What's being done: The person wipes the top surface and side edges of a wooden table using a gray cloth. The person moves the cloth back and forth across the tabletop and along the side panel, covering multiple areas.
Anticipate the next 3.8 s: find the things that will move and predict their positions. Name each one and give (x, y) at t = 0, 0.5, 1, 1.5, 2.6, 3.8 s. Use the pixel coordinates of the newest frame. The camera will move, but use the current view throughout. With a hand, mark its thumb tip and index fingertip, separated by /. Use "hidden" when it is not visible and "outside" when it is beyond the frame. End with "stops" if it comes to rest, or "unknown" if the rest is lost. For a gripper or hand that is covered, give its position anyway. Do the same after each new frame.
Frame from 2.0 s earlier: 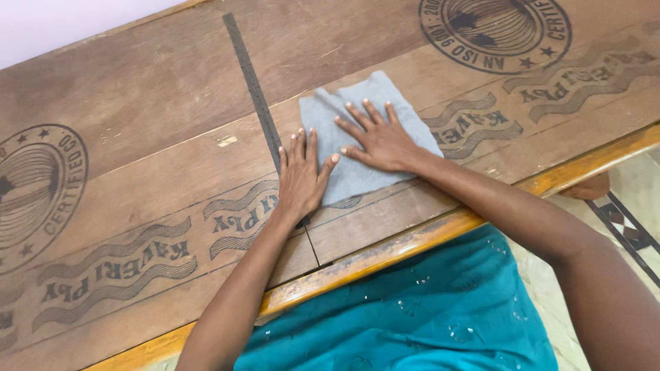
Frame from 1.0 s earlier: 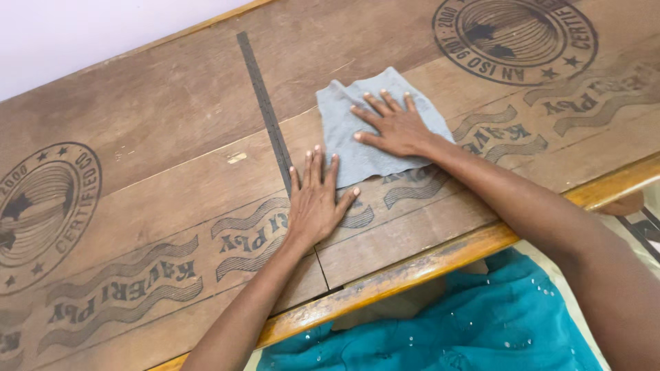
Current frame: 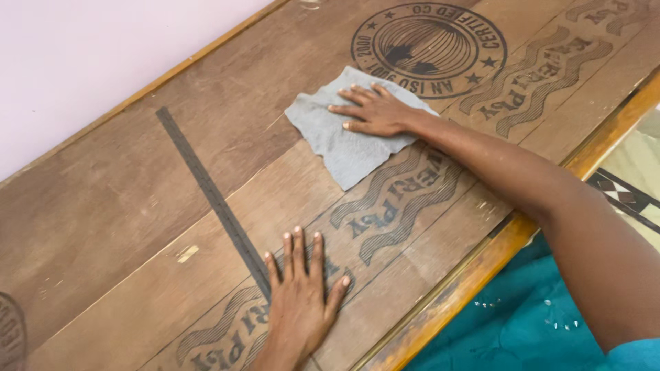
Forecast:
gray cloth: (356, 122) (437, 58) (526, 8) (571, 33) (441, 217) (468, 64)
left hand: (345, 275)/(313, 235) (320, 278)/(297, 247) (346, 224)/(295, 209) (401, 142)/(357, 124) (376, 127)/(349, 119) (346, 155)/(303, 144)
right hand: (346, 124)/(333, 103) (435, 58)/(419, 43) (517, 8)/outside (564, 30)/(556, 14) (438, 236)/(400, 220) (451, 67)/(446, 49)

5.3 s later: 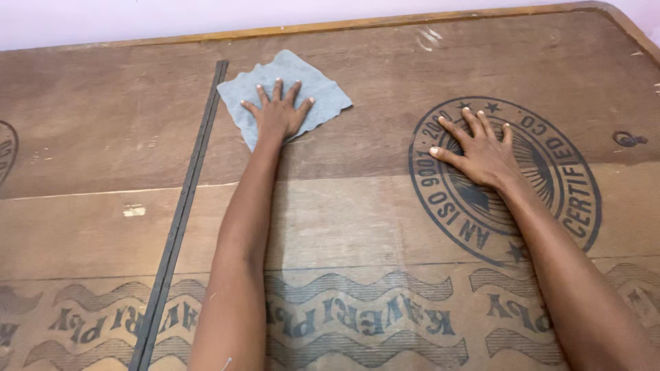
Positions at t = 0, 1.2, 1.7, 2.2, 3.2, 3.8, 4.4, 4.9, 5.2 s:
gray cloth: (283, 98) (318, 75) (437, 72) (308, 66) (276, 133) (298, 214) (436, 172) (508, 100) (398, 78)
left hand: (312, 102)/(297, 84) (346, 83)/(329, 66) (457, 95)/(448, 71) (325, 77)/(310, 59) (305, 151)/(282, 128) (330, 245)/(310, 203) (445, 192)/(429, 155) (442, 168)/(400, 131) (440, 167)/(396, 131)
right hand: (432, 155)/(442, 121) (423, 153)/(431, 122) (424, 155)/(431, 123) (423, 156)/(430, 124) (434, 149)/(448, 126) (450, 169)/(454, 147) (430, 188)/(428, 158) (465, 126)/(481, 99) (382, 108)/(385, 81)

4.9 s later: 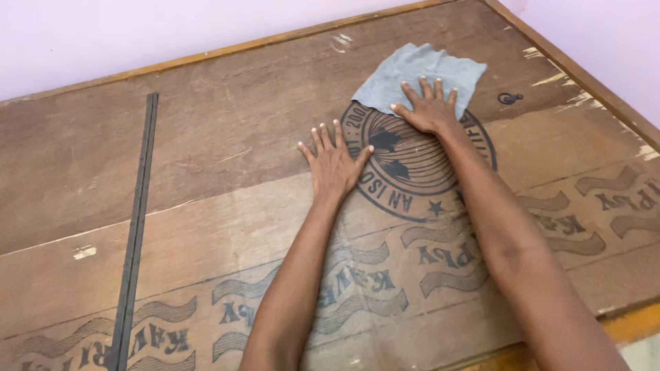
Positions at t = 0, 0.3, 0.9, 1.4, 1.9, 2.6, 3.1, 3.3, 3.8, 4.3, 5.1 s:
gray cloth: (421, 82) (329, 76) (418, 61) (487, 48) (426, 76) (383, 103) (487, 85) (520, 102) (475, 130) (214, 173) (268, 231)
left hand: (372, 147)/(334, 121) (371, 147)/(331, 122) (367, 149)/(329, 126) (368, 147)/(329, 125) (365, 149)/(327, 125) (346, 214)/(324, 180) (349, 212)/(324, 178) (345, 212)/(321, 178) (254, 251)/(228, 216) (183, 238)/(170, 214) (259, 273)/(240, 260)
right hand: (390, 109)/(402, 84) (319, 104)/(319, 80) unknown

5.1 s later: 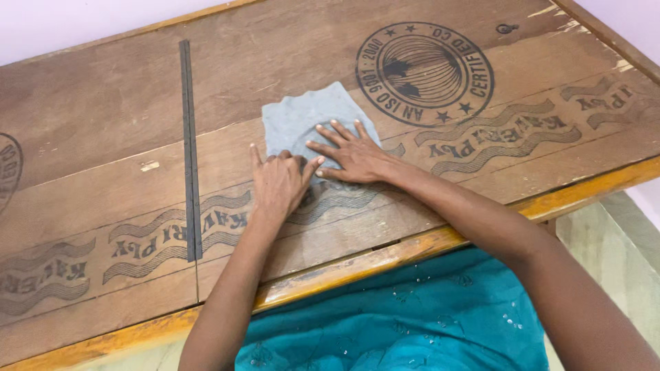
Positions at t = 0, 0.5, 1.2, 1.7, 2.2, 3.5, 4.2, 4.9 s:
gray cloth: (320, 132) (367, 169) (373, 169) (335, 157) (247, 146) (516, 78) (478, 145) (294, 148)
left hand: (317, 161)/(296, 161) (364, 171)/(356, 142) (363, 169)/(345, 140) (286, 164)/(274, 145) (184, 177)/(178, 173) (286, 169)/(262, 145) (283, 164)/(257, 140) (270, 150)/(249, 132)
right hand: (317, 174)/(308, 143) (369, 114)/(373, 98) (373, 123)/(369, 111) (307, 172)/(300, 142) (220, 163)/(217, 136) (493, 72)/(508, 57) (452, 153)/(448, 121) (270, 160)/(265, 131)

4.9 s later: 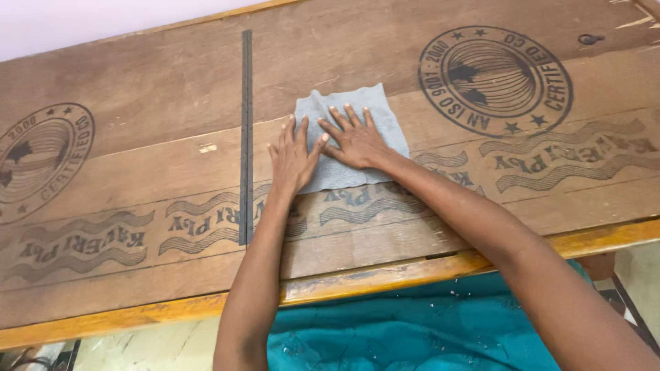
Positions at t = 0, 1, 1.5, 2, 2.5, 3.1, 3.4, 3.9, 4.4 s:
gray cloth: (349, 139) (339, 204) (311, 141) (376, 126) (524, 128) (483, 128) (402, 125) (320, 153) (313, 214)
left hand: (328, 139)/(306, 118) (336, 213)/(303, 179) (313, 145)/(283, 121) (380, 131)/(347, 108) (534, 132)/(495, 101) (489, 110)/(461, 87) (406, 112)/(377, 90) (319, 140)/(288, 121) (310, 206)/(280, 179)
right hand: (324, 149)/(322, 119) (334, 216)/(332, 167) (308, 148)/(311, 111) (375, 134)/(380, 96) (525, 136)/(532, 97) (489, 116)/(498, 90) (405, 116)/(412, 90) (320, 142)/(325, 115) (311, 208)/(310, 176)

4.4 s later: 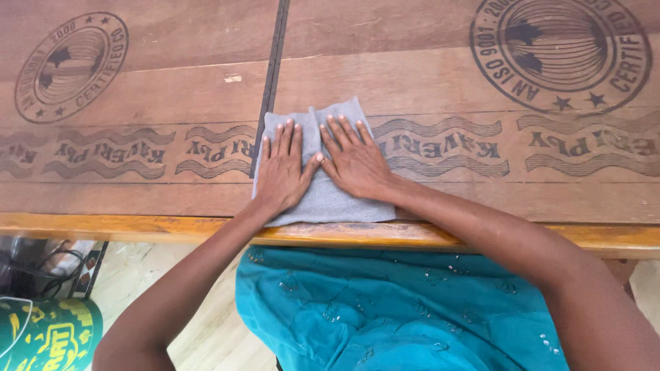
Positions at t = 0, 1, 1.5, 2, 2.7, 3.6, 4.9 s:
gray cloth: (322, 165) (555, 185) (628, 173) outside outside (487, 59) outside
left hand: (320, 156)/(296, 125) (498, 161)/(477, 120) (499, 158)/(485, 119) (518, 148)/(506, 110) (539, 145)/(526, 107) (502, 85)/(482, 53) (369, 79)/(343, 60)
right hand: (320, 158)/(326, 126) (562, 173)/(563, 130) (597, 165)/(603, 129) outside outside (452, 74)/(459, 40) outside

